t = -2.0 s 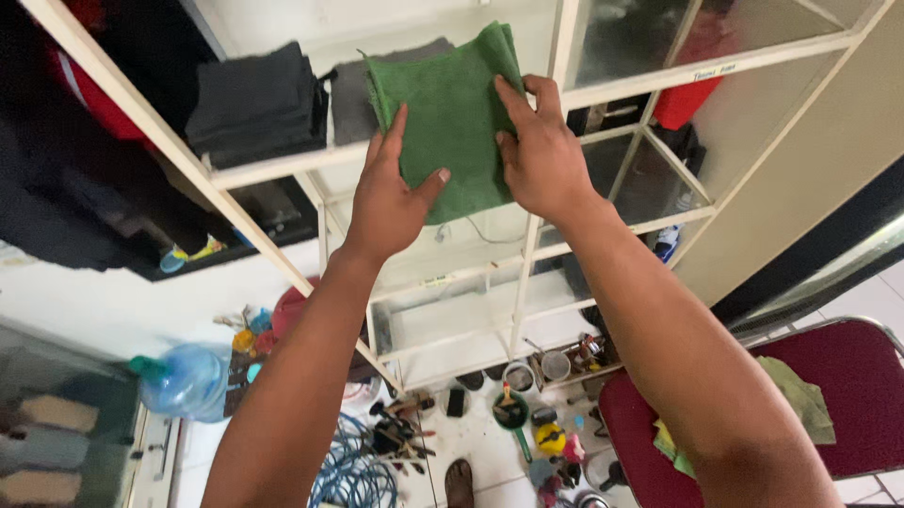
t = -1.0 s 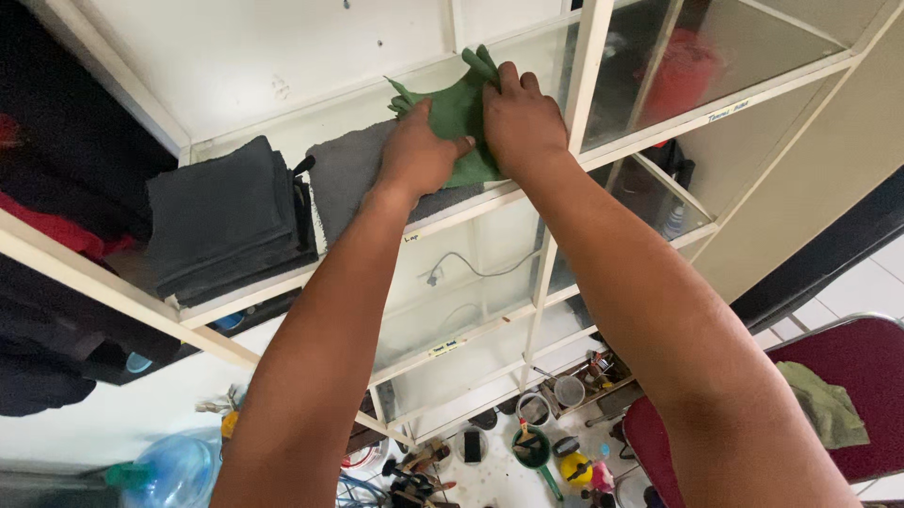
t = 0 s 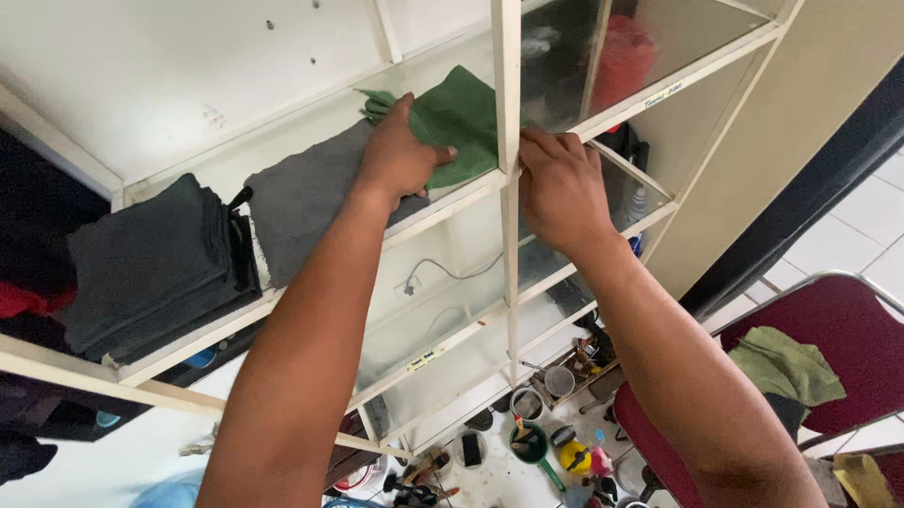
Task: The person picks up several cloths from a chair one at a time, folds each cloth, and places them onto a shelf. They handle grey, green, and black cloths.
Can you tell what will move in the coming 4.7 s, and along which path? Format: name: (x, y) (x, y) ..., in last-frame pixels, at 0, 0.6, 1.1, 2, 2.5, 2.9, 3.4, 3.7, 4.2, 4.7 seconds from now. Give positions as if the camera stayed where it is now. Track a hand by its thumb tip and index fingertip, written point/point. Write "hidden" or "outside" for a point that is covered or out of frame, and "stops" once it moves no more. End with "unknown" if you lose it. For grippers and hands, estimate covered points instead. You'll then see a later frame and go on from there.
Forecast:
black cloth: (785, 413) (785, 413) (785, 413) (785, 413) (785, 413) (785, 413) (785, 413) (785, 413) (800, 370) (785, 391)
left hand: (454, 146)/(408, 95) (452, 143)/(409, 135) (445, 149)/(416, 131) (440, 159)/(416, 144) (567, 290)/(566, 258) (633, 414)/(620, 397) (670, 454)/(666, 435) (683, 456)/(691, 441) (699, 424)/(703, 410) (580, 428)/(579, 422)
right hand: (527, 168)/(513, 143) (535, 150)/(517, 133) (535, 147)/(520, 136) (522, 150)/(515, 141) (569, 262)/(574, 230) (668, 421)/(675, 404) (698, 466)/(708, 451) (694, 466)/(714, 452) (741, 436)/(734, 435) (763, 421)/(771, 411)

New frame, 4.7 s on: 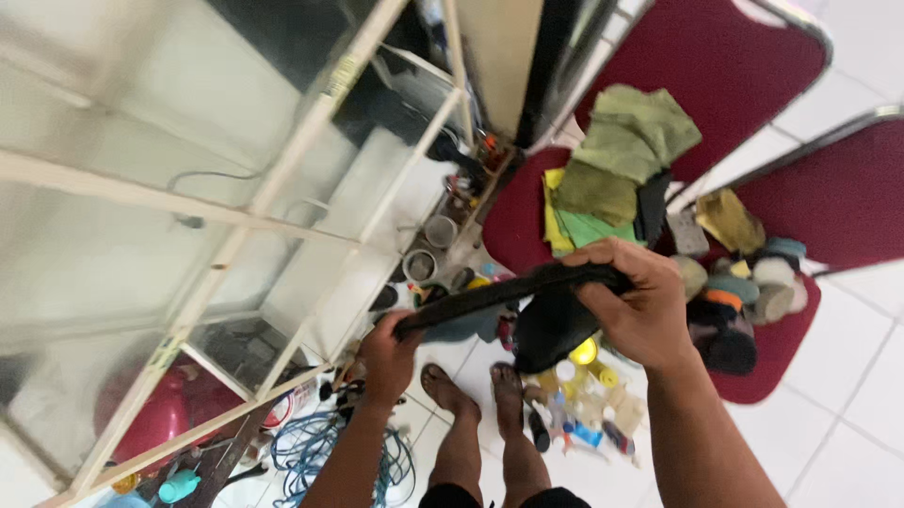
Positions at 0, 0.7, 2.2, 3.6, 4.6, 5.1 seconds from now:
black cloth: (525, 299) (341, 439) outside outside outside outside
left hand: (418, 324)/(417, 315) (220, 485)/(240, 471) outside outside outside outside/(202, 502)
right hand: (574, 271)/(578, 258) (396, 327)/(410, 369) outside outside outside outside

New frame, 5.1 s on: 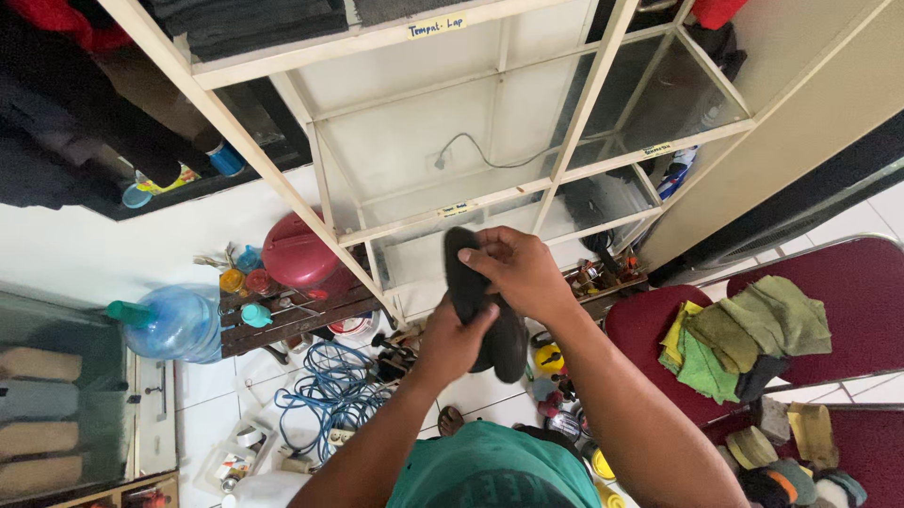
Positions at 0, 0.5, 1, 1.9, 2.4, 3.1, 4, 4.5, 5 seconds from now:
black cloth: (477, 299) (450, 300) (465, 315) (468, 295) (444, 271) (461, 320) (432, 183) (393, 5) outside
left hand: (501, 306)/(481, 292) (469, 289)/(443, 276) (442, 301)/(425, 289) (447, 281)/(425, 259) (474, 262)/(449, 258) (392, 279)/(410, 275) (358, 160)/(331, 122) outside outside
right hand: (460, 257)/(471, 247) (478, 344)/(478, 318) (485, 298)/(486, 285) (465, 295)/(465, 278) (464, 313)/(466, 302) (480, 301)/(468, 272) (485, 119)/(481, 106) outside outside

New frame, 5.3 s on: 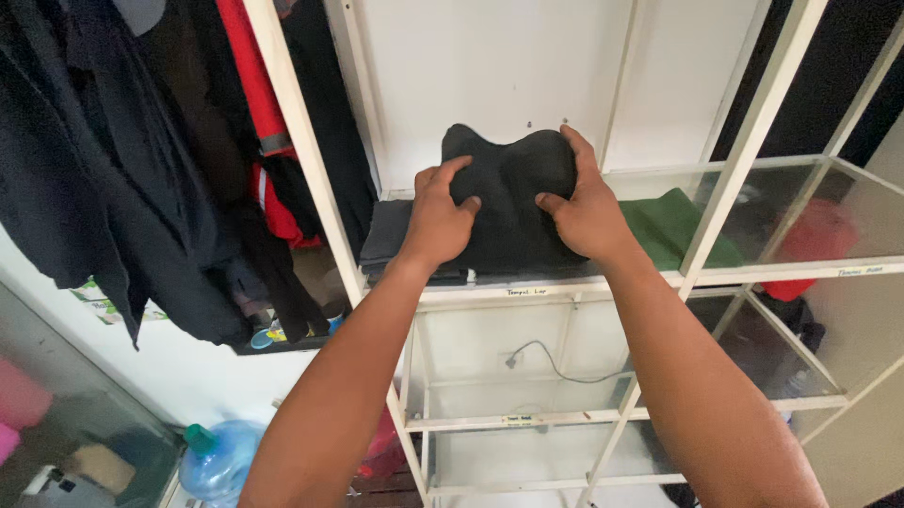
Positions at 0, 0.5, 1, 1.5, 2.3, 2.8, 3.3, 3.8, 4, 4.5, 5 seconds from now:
black cloth: (508, 198) (522, 184) (514, 173) (512, 186) (513, 182) (514, 181) (531, 195) stops
left hand: (472, 199)/(465, 161) (499, 178)/(485, 165) (499, 191)/(487, 167) (490, 219)/(494, 193) (492, 211)/(492, 219) (507, 215)/(496, 191) (532, 255)/(534, 233) (606, 428)/(613, 399) outside/(625, 480) outside outside
right hand: (543, 196)/(566, 129) (540, 186)/(545, 157) (541, 183)/(536, 152) (553, 206)/(529, 190) (543, 210)/(540, 203) (537, 211)/(532, 195) (551, 246)/(546, 229) (616, 425)/(622, 401) outside outside outside

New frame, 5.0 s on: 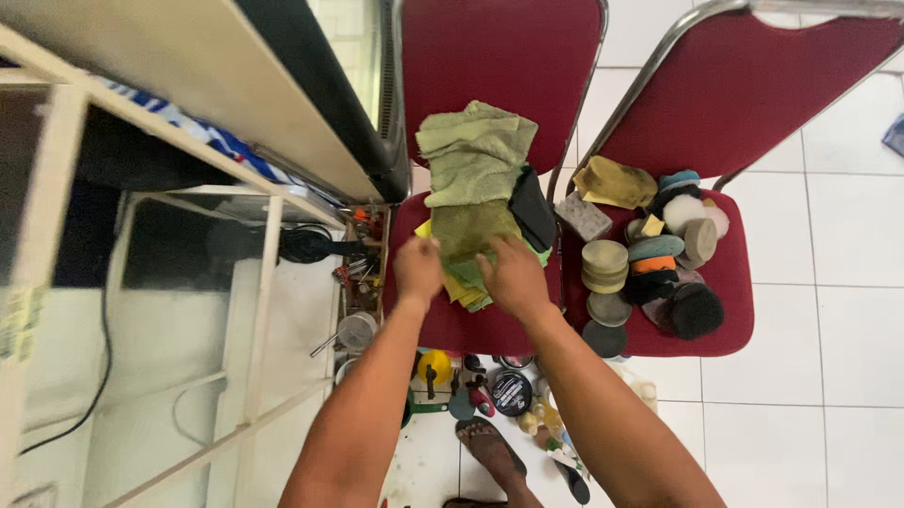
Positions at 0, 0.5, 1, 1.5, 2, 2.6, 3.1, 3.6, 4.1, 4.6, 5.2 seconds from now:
pale green cloth: (475, 152) (470, 153) (479, 169) (456, 313) outside outside hidden hidden hidden hidden hidden
left hand: (433, 244)/(436, 244) (440, 213)/(433, 211) (468, 241)/(465, 238) (446, 288)/(450, 284) outside outside outside outside outside outside outside
right hand: (478, 254)/(485, 247) (464, 245)/(464, 215) (473, 251)/(465, 228) (446, 304)/(456, 297) outside outside outside outside outside outside outside

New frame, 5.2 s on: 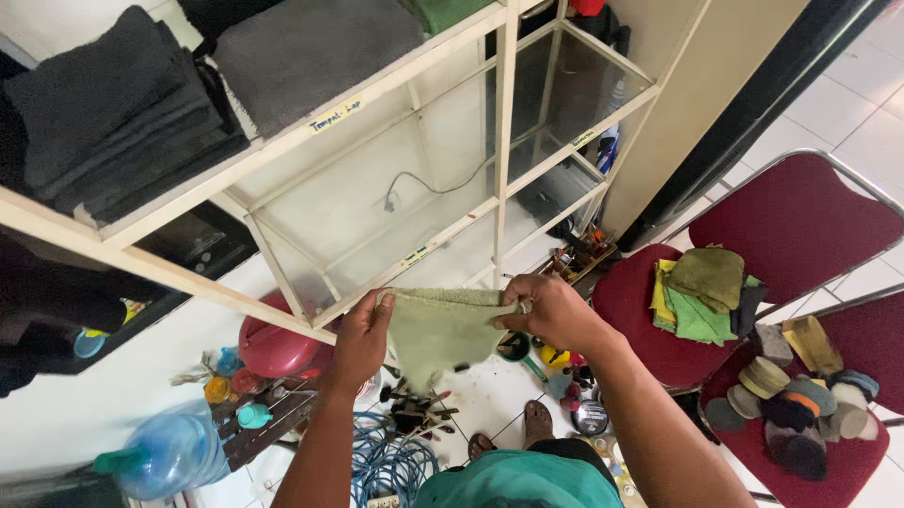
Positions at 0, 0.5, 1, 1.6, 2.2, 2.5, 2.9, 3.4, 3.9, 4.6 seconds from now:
pale green cloth: (444, 327) (448, 311) (451, 351) (457, 335) (459, 313) (489, 340) (460, 323) (467, 334) (455, 331) (445, 325)
left hand: (387, 296)/(398, 290) (444, 336)/(428, 286) (382, 300)/(438, 314) (409, 315)/(407, 303) (409, 313)/(407, 299) (459, 330)/(451, 312) (467, 314)/(461, 307) (449, 331)/(435, 323) (445, 335)/(443, 328) (446, 341)/(434, 328)
right hand: (500, 324)/(507, 309) (493, 278)/(491, 290) (484, 311)/(473, 311) (504, 317)/(503, 299) (503, 312)/(498, 296) (476, 301)/(482, 294) (470, 383)/(486, 330) (497, 326)/(494, 318) (457, 331)/(464, 322) (457, 350)/(444, 325)

